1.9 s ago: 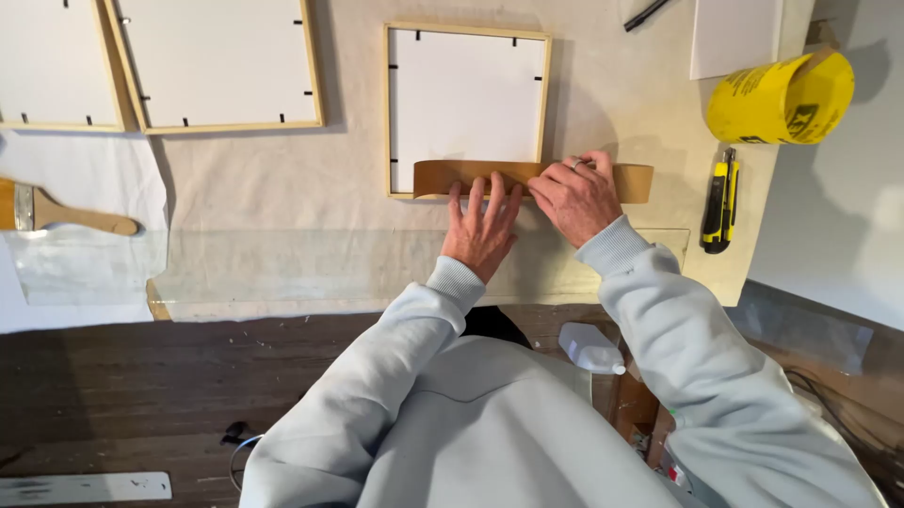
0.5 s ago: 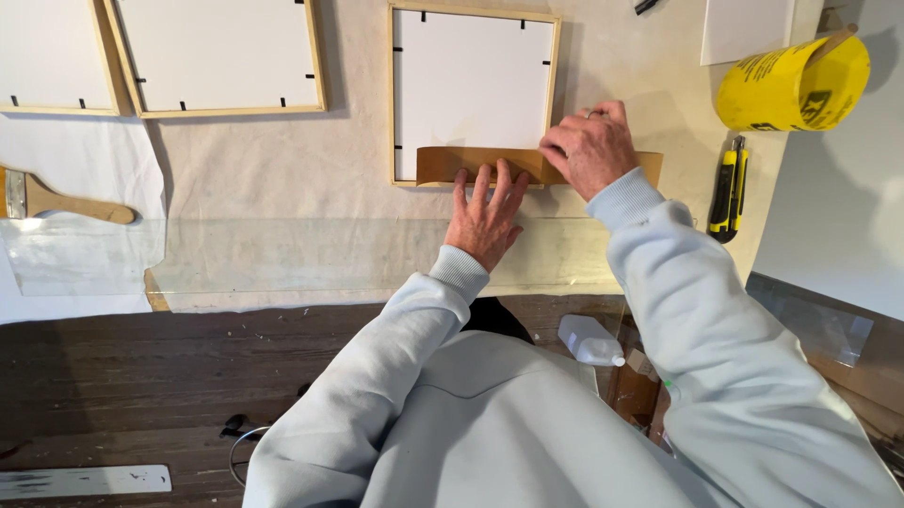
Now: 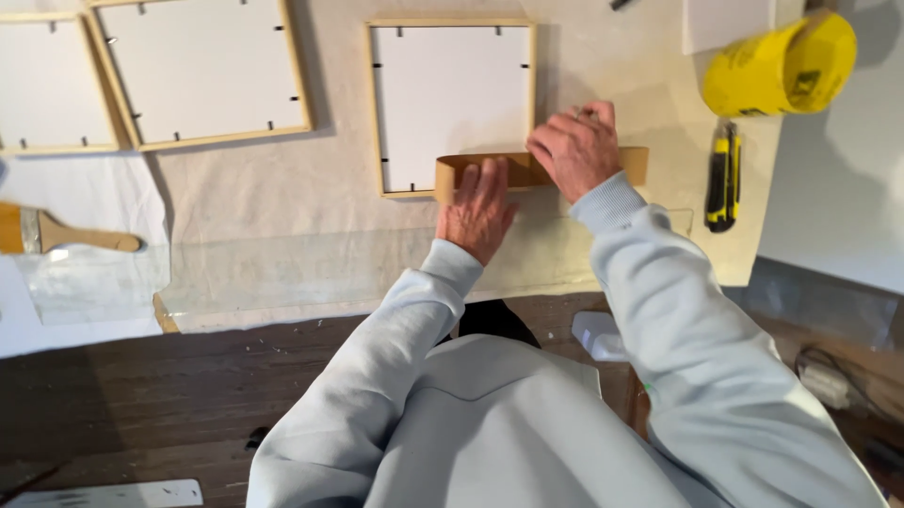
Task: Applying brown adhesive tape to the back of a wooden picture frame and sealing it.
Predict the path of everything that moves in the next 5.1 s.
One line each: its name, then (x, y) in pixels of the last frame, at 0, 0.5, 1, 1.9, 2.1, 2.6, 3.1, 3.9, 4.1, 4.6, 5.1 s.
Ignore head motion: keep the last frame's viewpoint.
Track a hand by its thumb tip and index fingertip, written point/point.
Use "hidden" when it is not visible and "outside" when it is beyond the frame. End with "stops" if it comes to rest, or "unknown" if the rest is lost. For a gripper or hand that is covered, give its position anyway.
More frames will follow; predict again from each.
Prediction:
roll of brown paper tape: (626, 165) (623, 170) (607, 164) (622, 158) stops
strip of brown paper tape: (483, 168) (475, 177) (557, 271) (575, 247) (574, 237) (570, 249) (570, 256) (561, 257) (569, 259) (561, 255) (521, 254)
yellow and black utility knife: (723, 178) (723, 178) (723, 178) (723, 178) (723, 178) (723, 178) (723, 178) (723, 178) (723, 178) (723, 178) (720, 212)
left hand: (513, 202)/(502, 160) (516, 183)/(523, 163) (553, 282)/(543, 264) (607, 194)/(595, 176) (594, 188)/(580, 173) (597, 195)/(593, 187) (592, 203)/(589, 195) (575, 210)/(583, 206) (554, 197)/(563, 196) (570, 202)/(574, 200) (533, 209)/(530, 200)
right hand: (531, 144)/(540, 141) (603, 178)/(648, 138) (616, 151)/(616, 128) (621, 195)/(633, 179) (601, 197)/(620, 184) (603, 202)/(612, 187) (619, 207)/(630, 192) (601, 215)/(608, 210) (604, 213)/(609, 211) (602, 220)/(614, 219) (676, 226)/(708, 216)

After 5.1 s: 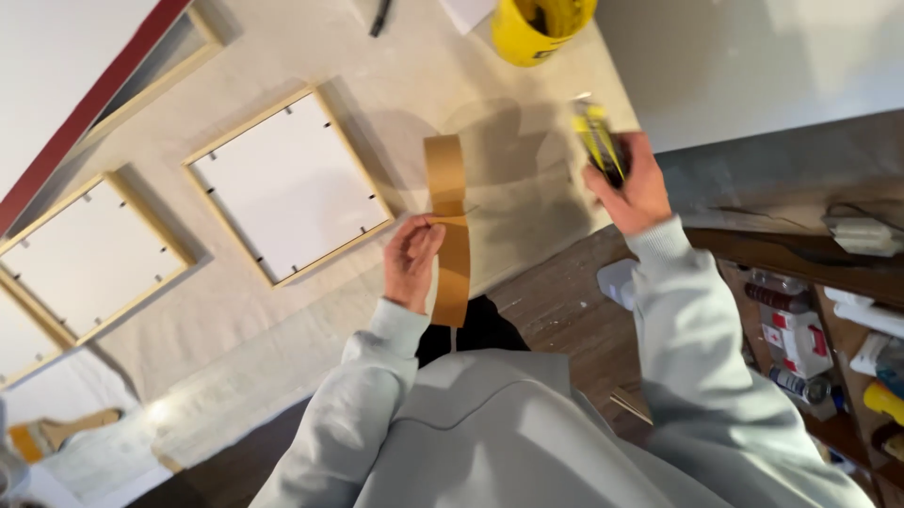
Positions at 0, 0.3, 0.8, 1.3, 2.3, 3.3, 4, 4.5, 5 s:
strip of brown paper tape: (452, 272) (460, 275) (458, 272) (456, 275) (458, 278) (459, 268) (460, 279) (449, 298) (454, 201)
yellow and black utility knife: (600, 145) (573, 206) (524, 235) (537, 249) (524, 215) (542, 207) (539, 213) (571, 185) (604, 161)
left hand: (441, 228)/(436, 221) (450, 226)/(442, 220) (451, 226)/(445, 217) (449, 227)/(445, 217) (463, 228)/(455, 220) (469, 235)/(463, 219) (475, 244)/(465, 225) (476, 250)/(465, 232) (434, 169)/(419, 130)
right hand: (574, 175)/(603, 149) (578, 230)/(569, 185) (543, 256)/(530, 222) (541, 240)/(538, 275) (512, 223)/(501, 193) (516, 221)/(511, 190) (514, 227)/(504, 200) (538, 198)/(530, 161) (577, 169)/(591, 130)

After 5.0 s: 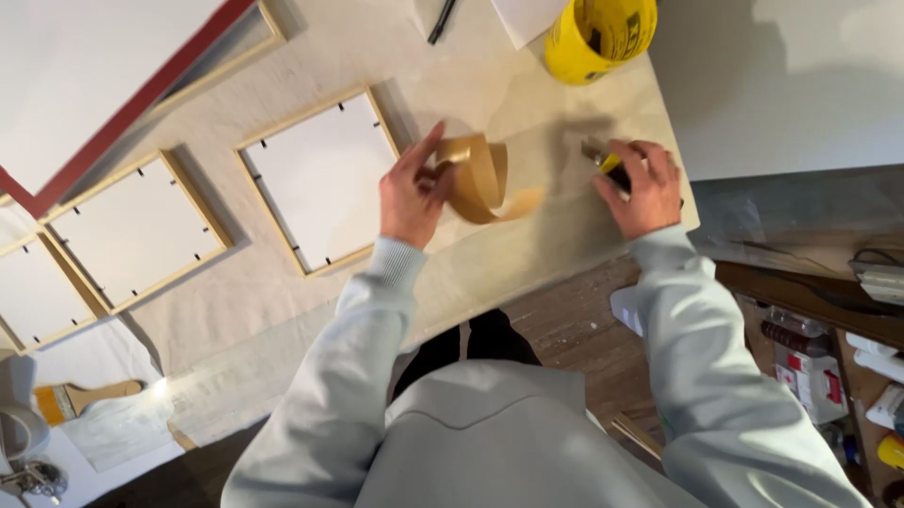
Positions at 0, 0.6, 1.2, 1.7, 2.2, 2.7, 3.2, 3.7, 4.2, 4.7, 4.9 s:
roll of brown paper tape: (490, 169) (496, 165) (444, 155) stops
strip of brown paper tape: (473, 198) (449, 281) (417, 336) (400, 381) (374, 337) (341, 320) stops
yellow plastic cup: (600, 37) (600, 37) (600, 37) (600, 37) (600, 37) (600, 37) (581, 38) (584, 65) (573, 76) (563, 78) (562, 77)
black foam brush with wooden handle: hidden outside outside outside outside (588, 6) (578, 21) (574, 70) (585, 61) (581, 67) (602, 59)
left hand: (455, 166)/(443, 126) (416, 251)/(404, 228) (374, 288)/(353, 280) (345, 318)/(352, 311) (315, 338)/(315, 340) (304, 344)/(309, 331) (601, 97)/(546, 6) (579, 131)/(555, 35) (567, 131)/(554, 36) (566, 131)/(546, 39) (577, 129)/(527, 41)
right hand: (593, 180)/(610, 143) (517, 172)/(492, 138) (450, 169)/(439, 134) (396, 329)/(386, 309) (449, 324)/(443, 304) (452, 246)/(450, 236) (577, 31)/(589, 12) (575, 75)/(583, 66) (585, 49)/(608, 38) (576, 56)/(603, 49) (610, 37)/(622, 21)

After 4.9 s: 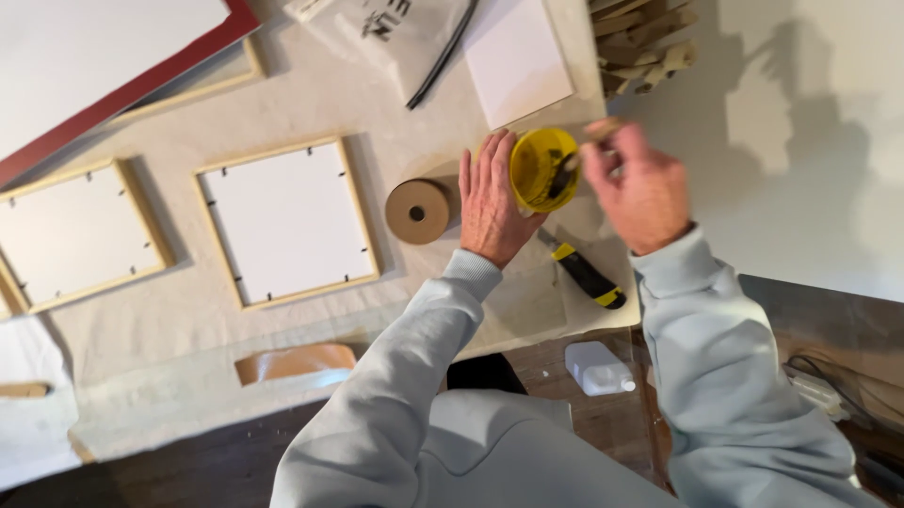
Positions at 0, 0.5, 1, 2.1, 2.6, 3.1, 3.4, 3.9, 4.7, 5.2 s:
strip of brown paper tape: (295, 364) (295, 364) (320, 377) (337, 369) (334, 370) (334, 370) (335, 365) (340, 367) (334, 352) (331, 344)
yellow plastic cup: (540, 169) (508, 159) stops
black foam brush with wooden handle: (576, 158) (579, 276) (330, 415) (397, 368) (282, 430) (404, 390) (276, 424) (408, 372) (216, 444) (259, 421)
left hand: (548, 213)/(512, 133) (469, 335)/(444, 306) (332, 412)/(308, 388) (327, 410)/(305, 388) (307, 416)/(297, 392) (307, 412)/(295, 390) (303, 413)/(295, 390) (328, 403)/(320, 389) (416, 374)/(374, 350) (418, 374)/(374, 350)
right hand: (585, 146)/(596, 134) (613, 269)/(631, 250) (362, 395)/(368, 380) (418, 353)/(425, 344) (317, 401)/(318, 393) (429, 372)/(434, 364) (310, 396)/(311, 385) (424, 354)/(428, 344) (252, 412)/(262, 398) (292, 397)/(295, 385)

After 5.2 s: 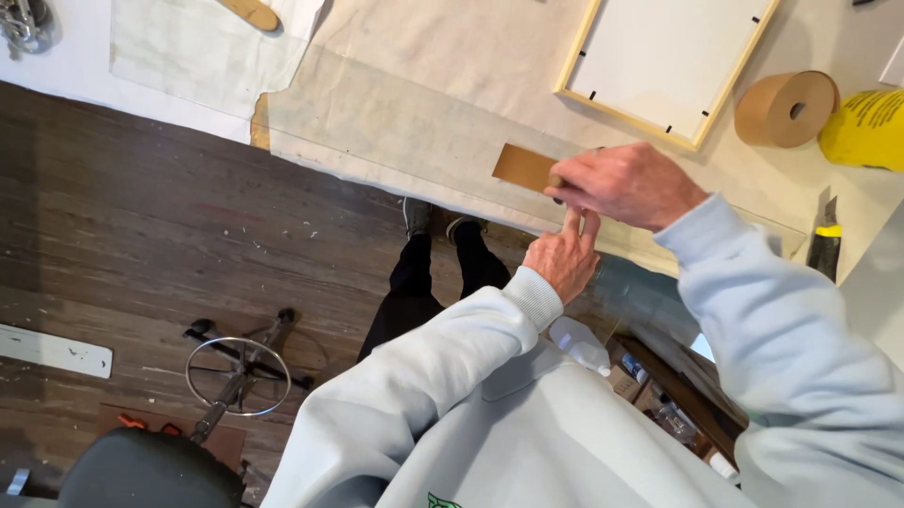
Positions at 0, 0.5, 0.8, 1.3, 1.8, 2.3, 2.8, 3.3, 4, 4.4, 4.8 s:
strip of brown paper tape: (534, 171) (530, 173) (540, 187) (548, 194) (579, 190) (627, 188) (618, 203) (637, 183) (620, 149) stops
black foam brush with wooden handle: (557, 183) (547, 176) (497, 154) outside outside outside outside outside hidden hidden hidden
left hand: (593, 256)/(586, 207) (591, 257)/(589, 210) (595, 257)/(589, 212) (572, 258)/(569, 212) (590, 247)/(597, 206) (621, 249)/(634, 207) (546, 226)/(569, 160) (554, 178)/(574, 136) (563, 124)/(577, 84) stops
right hand: (555, 188)/(568, 180) (546, 182)/(560, 173) (491, 155)/(502, 147) outside outside (706, 207)/(706, 212) (692, 251)/(693, 231) (680, 223)/(691, 221) (664, 183)/(668, 185) stops

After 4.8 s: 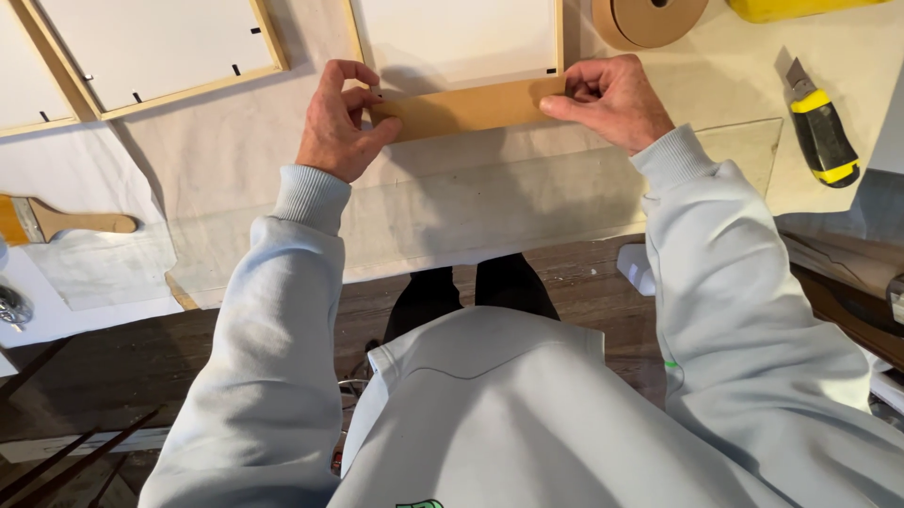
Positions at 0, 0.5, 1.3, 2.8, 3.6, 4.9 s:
right hand: (550, 108)/(551, 99) (549, 106)/(557, 100) (545, 105)/(555, 98) (546, 109)/(555, 94) (547, 107)/(555, 90) (564, 110)/(602, 76)

